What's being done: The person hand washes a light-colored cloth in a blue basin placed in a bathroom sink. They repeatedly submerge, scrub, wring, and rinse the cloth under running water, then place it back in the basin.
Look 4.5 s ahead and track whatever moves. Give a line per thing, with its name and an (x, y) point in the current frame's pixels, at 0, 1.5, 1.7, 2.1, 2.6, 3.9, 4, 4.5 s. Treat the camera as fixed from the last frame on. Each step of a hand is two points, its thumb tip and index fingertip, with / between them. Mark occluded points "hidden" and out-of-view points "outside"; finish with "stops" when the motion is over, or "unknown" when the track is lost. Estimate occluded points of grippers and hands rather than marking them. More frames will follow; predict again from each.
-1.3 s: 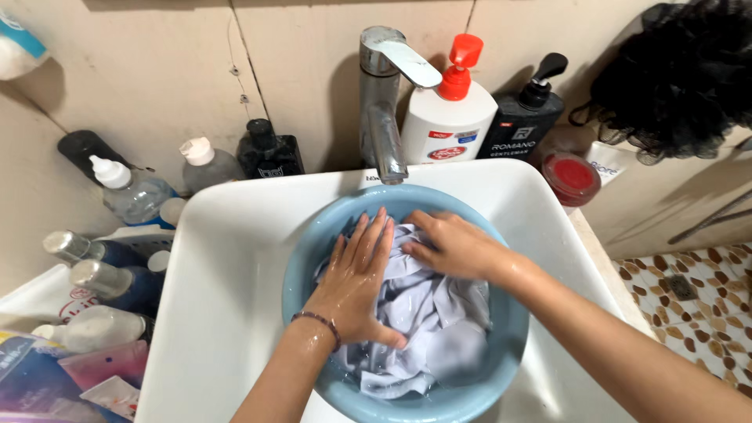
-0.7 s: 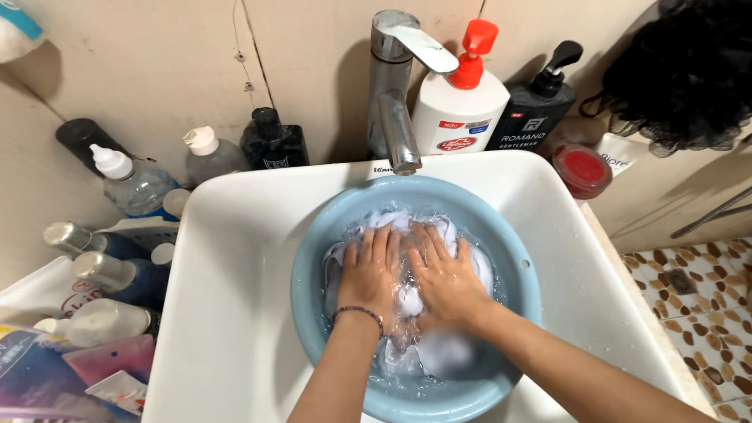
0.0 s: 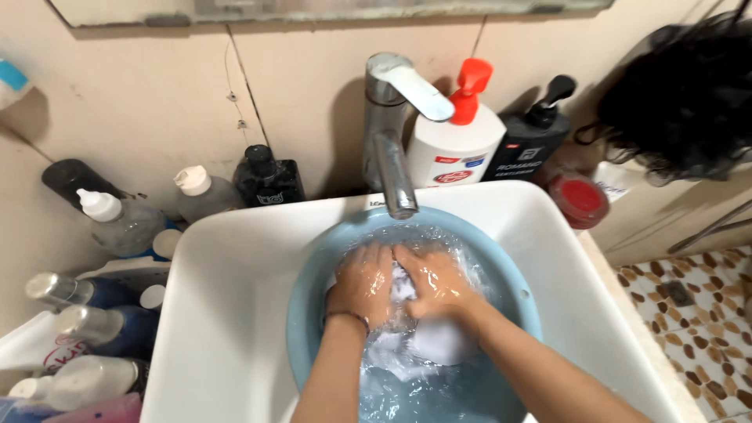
pale lavender cloth: (407, 308) (400, 286) (417, 326) (414, 323) (408, 319) (418, 328) (420, 334) (419, 328)
left hand: (391, 284)/(389, 241) (387, 299)/(380, 259) (379, 358)/(398, 263) (400, 395)/(379, 259) (379, 312)/(384, 258) (401, 290)/(388, 277) (412, 302)/(397, 290) (418, 265)/(390, 243)
right hand: (403, 303)/(399, 252) (424, 297)/(413, 250) (453, 350)/(427, 274) (409, 329)/(398, 259) (398, 313)/(407, 251) (415, 289)/(413, 236) (414, 309)/(392, 250) (448, 228)/(459, 234)

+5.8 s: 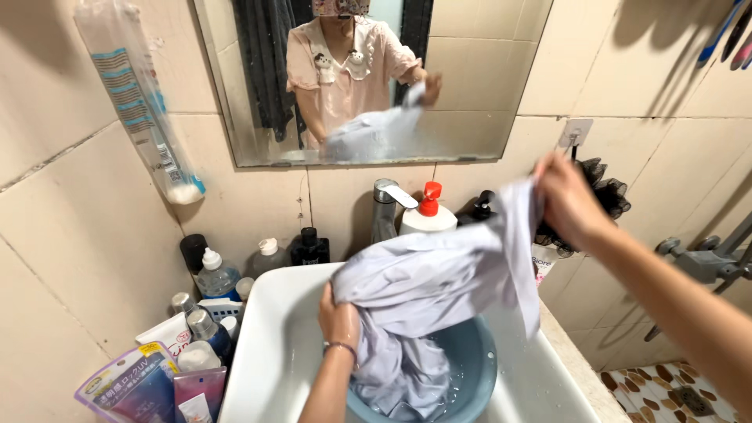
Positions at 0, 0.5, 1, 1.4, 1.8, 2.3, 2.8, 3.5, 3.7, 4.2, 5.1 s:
pale lavender cloth: (423, 294) (421, 263) (445, 253) (391, 278) (391, 276) (388, 292) (400, 291) (411, 272) (408, 290) (395, 316) (417, 282)
left hand: (343, 294)/(333, 279) (373, 188)/(391, 174) (343, 223)/(371, 207) (365, 332)/(382, 323) (325, 293)/(390, 262) (341, 277)/(365, 264) (364, 252)/(373, 247) (385, 248)/(397, 236) (368, 259)/(382, 252) (336, 299)/(377, 262) (459, 295)/(437, 261)
right hand: (535, 179)/(535, 173) (454, 370)/(432, 309) (434, 271)/(444, 256) (425, 242)/(420, 229) (415, 258)/(416, 234) (422, 300)/(407, 283) (440, 301)/(423, 296) (461, 256)/(418, 254) (456, 272)/(427, 265) (422, 292)/(398, 295) (447, 274)/(395, 263)

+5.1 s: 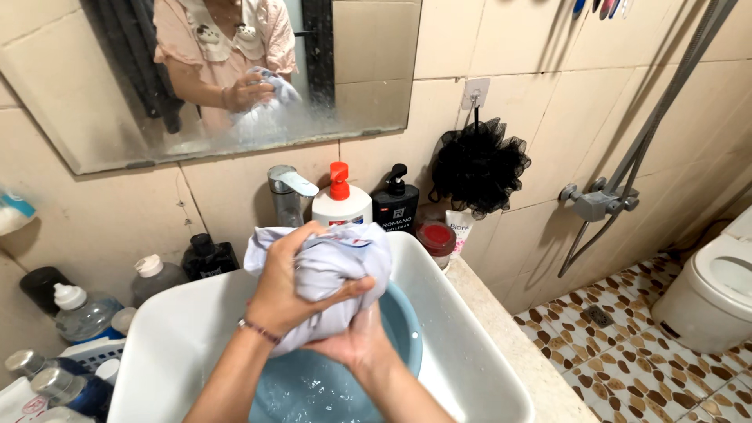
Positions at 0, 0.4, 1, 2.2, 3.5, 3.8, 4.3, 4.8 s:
pale lavender cloth: (329, 276) (299, 260) (311, 275) (306, 275) (292, 308) (288, 296) (305, 279) (310, 271)
left hand: (371, 288)/(345, 250) (294, 236)/(277, 234) (259, 266)/(279, 256) (310, 247)/(322, 245) (300, 257)/(299, 257) (266, 238)/(262, 239) (306, 238)/(293, 233) (246, 262)/(267, 253)
right hand: (366, 259)/(306, 256) (336, 232)/(326, 217) (331, 271)/(352, 247) (305, 317)/(308, 215) (290, 364)/(267, 381) (317, 304)/(313, 258) (344, 270)/(291, 280) (310, 269)/(324, 240)

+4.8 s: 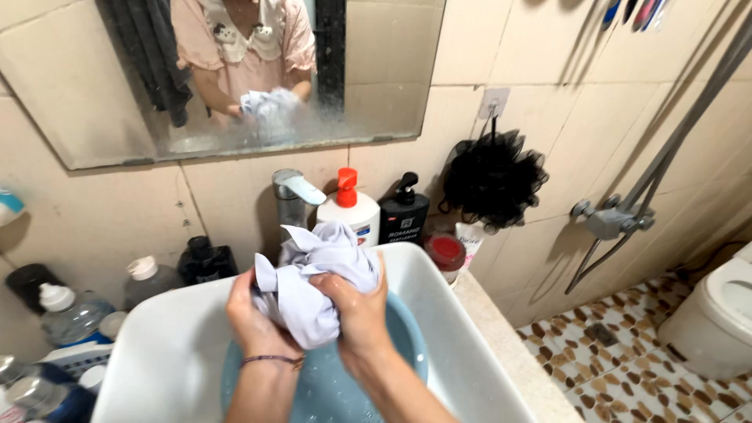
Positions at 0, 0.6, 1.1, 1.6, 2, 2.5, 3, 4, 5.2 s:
pale lavender cloth: (317, 282) (308, 313) (333, 294) (327, 339) (325, 368) (328, 333) (366, 298) (410, 319) (386, 347)
blue plastic basin: (324, 370) (324, 370) (324, 370) (324, 370) (324, 370) (324, 370) (339, 370) (352, 403) outside
left hand: (251, 269)/(272, 261) (290, 276)/(311, 265) (291, 276)/(316, 271) (304, 291)/(331, 297) (327, 265)/(319, 268) (297, 277)/(288, 278) (265, 389)/(267, 374) (287, 376)/(291, 352) (207, 385)/(215, 375)
right hand: (319, 282)/(333, 250) (308, 340)/(301, 284) (335, 304)/(356, 256) (309, 385)/(320, 323) outside (354, 388)/(327, 375) (381, 314)/(375, 282) (424, 315)/(430, 285) (394, 331)/(400, 301)

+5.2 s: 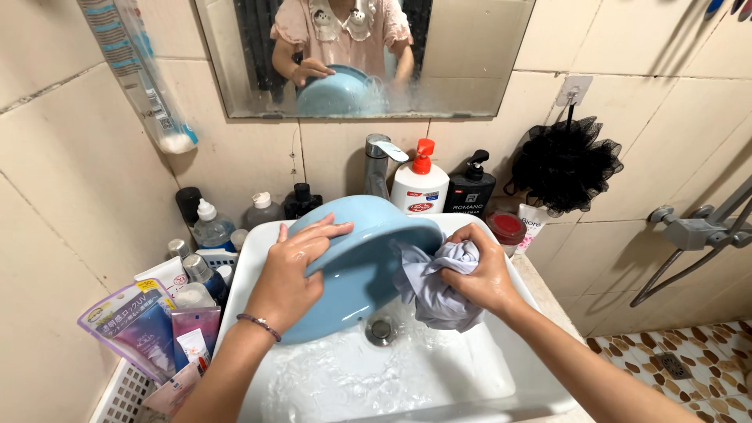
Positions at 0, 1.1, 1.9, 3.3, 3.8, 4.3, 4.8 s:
pale lavender cloth: (437, 282) (432, 260) (467, 266) (476, 278) (463, 272) (477, 275) (505, 302)
blue plastic basin: (350, 268) (245, 223) (234, 195) (296, 248) (311, 283) (311, 278) (321, 304)
left hand: (310, 269)/(317, 261) (210, 256)/(210, 249) (181, 241)/(176, 232) (232, 240)/(224, 233) (256, 270)/(249, 267) (252, 287)/(247, 291) (260, 306)/(238, 305)
right hand: (445, 270)/(453, 247) (438, 245)/(451, 222) (470, 249)/(486, 227) (484, 254)/(502, 234) (469, 250)/(488, 227) (492, 245)/(515, 224) (524, 266)/(542, 249)

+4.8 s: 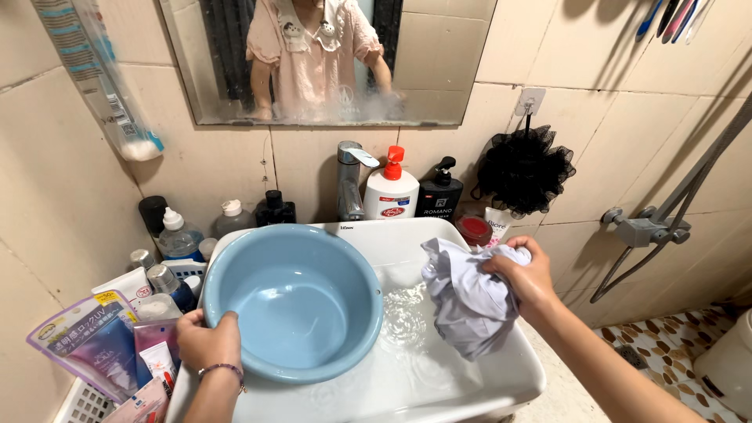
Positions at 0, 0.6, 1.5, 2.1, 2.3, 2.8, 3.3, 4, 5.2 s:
pale lavender cloth: (472, 296) (467, 306) (462, 318) (452, 315) (446, 297) (439, 232) (424, 248) (354, 273) (327, 309)
blue plastic basin: (294, 303) (300, 288) stops
left hand: (229, 311)/(205, 311) (398, 355)/(380, 321) (376, 346)/(359, 320) (372, 336)/(359, 319) (396, 344)/(388, 323) (410, 274)/(415, 266) (328, 254)/(330, 245) (306, 273)/(313, 268) (280, 302)/(283, 302)
right hand: (489, 261)/(505, 245) (487, 274)/(500, 259) (481, 288)/(493, 271) (471, 282)/(483, 267) (465, 266)/(477, 250) (471, 195)/(482, 180) (456, 211)/(467, 196) (403, 254)/(398, 255) (364, 291)/(367, 288)

